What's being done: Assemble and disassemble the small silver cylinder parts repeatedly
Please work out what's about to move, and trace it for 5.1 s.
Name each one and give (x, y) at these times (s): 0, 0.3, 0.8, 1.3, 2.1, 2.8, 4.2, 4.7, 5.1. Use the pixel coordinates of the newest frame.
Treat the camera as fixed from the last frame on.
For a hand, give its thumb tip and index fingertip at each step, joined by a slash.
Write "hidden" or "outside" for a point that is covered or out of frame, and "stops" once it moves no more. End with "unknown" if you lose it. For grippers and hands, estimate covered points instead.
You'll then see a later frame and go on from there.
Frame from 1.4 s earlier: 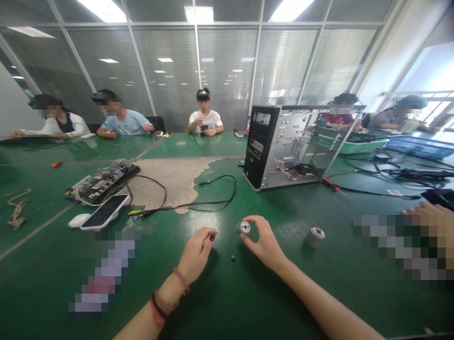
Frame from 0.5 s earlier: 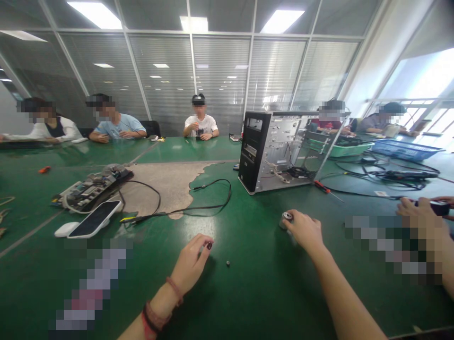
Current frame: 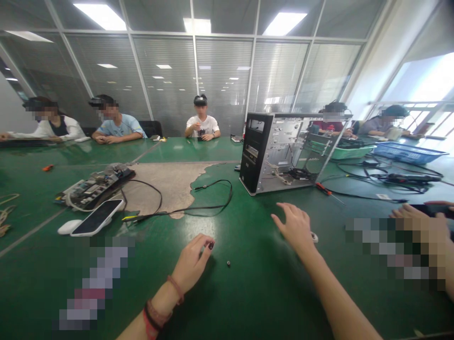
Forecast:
silver metal cylinder: (314, 239) (314, 239) (314, 239) (314, 239) (314, 239) (314, 239) (300, 240) (220, 247) (220, 251)
left hand: (212, 245)/(217, 247) (212, 244)/(216, 247) (212, 244)/(216, 247) (212, 244)/(216, 246) (212, 244)/(216, 245) (212, 245)/(215, 245) (209, 248)/(213, 245) (212, 256)/(217, 249) (219, 263)/(221, 250)
right hand: (274, 217)/(275, 208) (228, 274)/(227, 259) (224, 269)/(222, 265) (239, 249)/(238, 248) (295, 215)/(294, 215) (304, 226)/(313, 215) (295, 238)/(299, 228) (225, 254)/(221, 239) (223, 262)/(223, 236)

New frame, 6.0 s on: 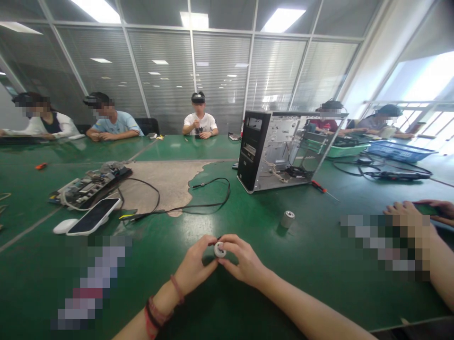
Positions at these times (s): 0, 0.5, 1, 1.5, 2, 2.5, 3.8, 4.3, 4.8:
silver metal cylinder: (220, 250) (219, 247) (220, 249) (224, 247) (226, 242) (224, 240) (217, 251) stops
left hand: (218, 258)/(221, 246) (220, 257)/(217, 250) (216, 246)/(215, 253) (210, 239)/(211, 248) (209, 239)/(211, 247) (209, 239)/(211, 248) (216, 260)/(219, 249) stops
right hand: (222, 261)/(218, 248) (221, 254)/(219, 239) (223, 243)/(222, 237) (227, 236)/(223, 238) (229, 233)/(222, 243) (229, 235)/(229, 230) (221, 256)/(218, 244) (221, 249)/(216, 248) (233, 243)/(229, 243)

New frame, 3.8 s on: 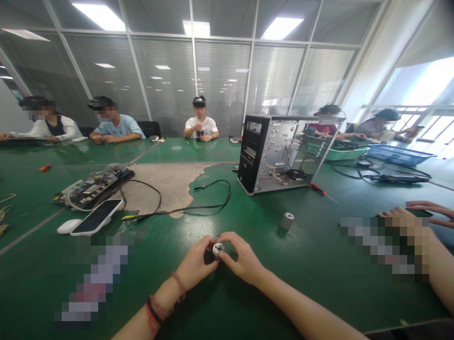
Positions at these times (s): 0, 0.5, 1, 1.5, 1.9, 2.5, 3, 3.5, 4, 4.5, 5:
silver metal cylinder: (218, 250) (217, 251) (219, 251) (218, 252) (219, 253) (217, 253) (268, 234) (299, 240) (295, 242) stops
left hand: (217, 259)/(220, 249) (217, 258)/(219, 249) (218, 261)/(219, 249) (218, 263)/(219, 249) (206, 252)/(210, 247) (205, 249)/(208, 250) (206, 249)/(209, 251) (205, 251)/(209, 252) (206, 253)/(209, 252) stops
right hand: (222, 255)/(218, 244) (222, 249)/(217, 247) (233, 243)/(229, 243) (230, 263)/(226, 256) (222, 264)/(218, 246) (217, 266)/(215, 250) (267, 240)/(266, 231) (297, 242)/(299, 234) (283, 236)/(286, 223) (230, 264)/(226, 264) (264, 242)/(260, 242)

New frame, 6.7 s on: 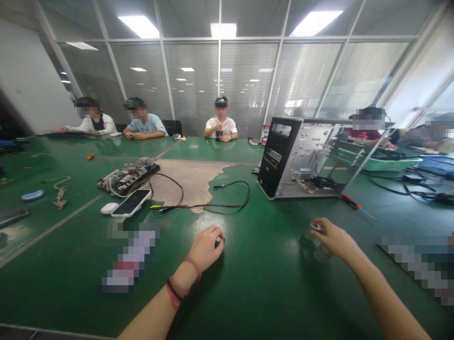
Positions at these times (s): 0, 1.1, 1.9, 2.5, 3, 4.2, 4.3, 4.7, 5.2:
silver metal cylinder: (313, 230) (250, 236) (242, 247) (243, 245) (247, 247) (244, 249) (243, 248) (243, 245) (241, 251)
left hand: (221, 241)/(223, 242) (234, 249)/(236, 239) (246, 255)/(241, 248) (241, 242)/(236, 249) (241, 242)/(237, 252) (246, 258)/(240, 252) (245, 260)/(242, 251) (241, 257)/(244, 247) (239, 260)/(244, 247)
right hand: (312, 230)/(313, 224) (254, 240)/(251, 229) (245, 250)/(243, 236) (248, 241)/(244, 236) (249, 240)/(243, 244) (245, 252)/(246, 237) (245, 255)/(245, 236) (244, 257)/(242, 239) (243, 262)/(241, 242)

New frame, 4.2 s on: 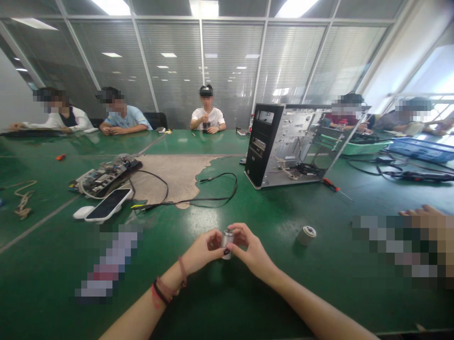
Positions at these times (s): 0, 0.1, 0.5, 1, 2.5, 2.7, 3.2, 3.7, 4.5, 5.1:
silver metal cylinder: (227, 244) (226, 243) (226, 240) (224, 246) (225, 246) (225, 246) (225, 247) (225, 245) (280, 206) (298, 221)
left hand: (230, 252)/(225, 246) (229, 255)/(226, 245) (225, 252)/(228, 242) (224, 254)/(228, 241) (224, 256)/(226, 246) (224, 257)/(226, 245) (218, 257)/(225, 245) (210, 243)/(216, 242) stops
right hand: (229, 246)/(230, 231) (228, 250)/(229, 230) (228, 251)/(226, 233) (226, 256)/(224, 237) (235, 236)/(233, 237) (237, 243)/(236, 244) (238, 245)/(233, 242) (225, 255)/(223, 240) (277, 211)/(280, 204) (287, 212)/(292, 204)

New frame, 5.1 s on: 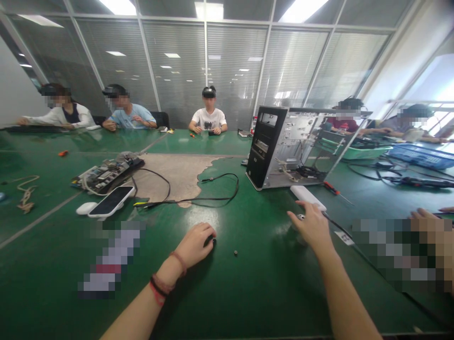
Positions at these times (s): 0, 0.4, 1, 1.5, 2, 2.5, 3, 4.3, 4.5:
silver metal cylinder: (306, 236) (306, 236) (306, 236) (306, 236) (306, 236) (306, 236) (306, 236) (229, 238) (228, 241)
left hand: (211, 241)/(216, 241) (212, 240)/(216, 241) (212, 240)/(216, 241) (213, 241)/(217, 241) (213, 241)/(217, 241) (213, 244)/(217, 243) (214, 244)/(218, 245) (225, 250)/(227, 239) (225, 246)/(225, 242)
right hand: (288, 213)/(293, 206) (234, 259)/(233, 249) (244, 242)/(243, 243) (310, 214)/(307, 213) (303, 217)/(301, 216) (308, 230)/(310, 222) (304, 237)/(309, 227) (230, 245)/(230, 233) (230, 239)/(232, 229)

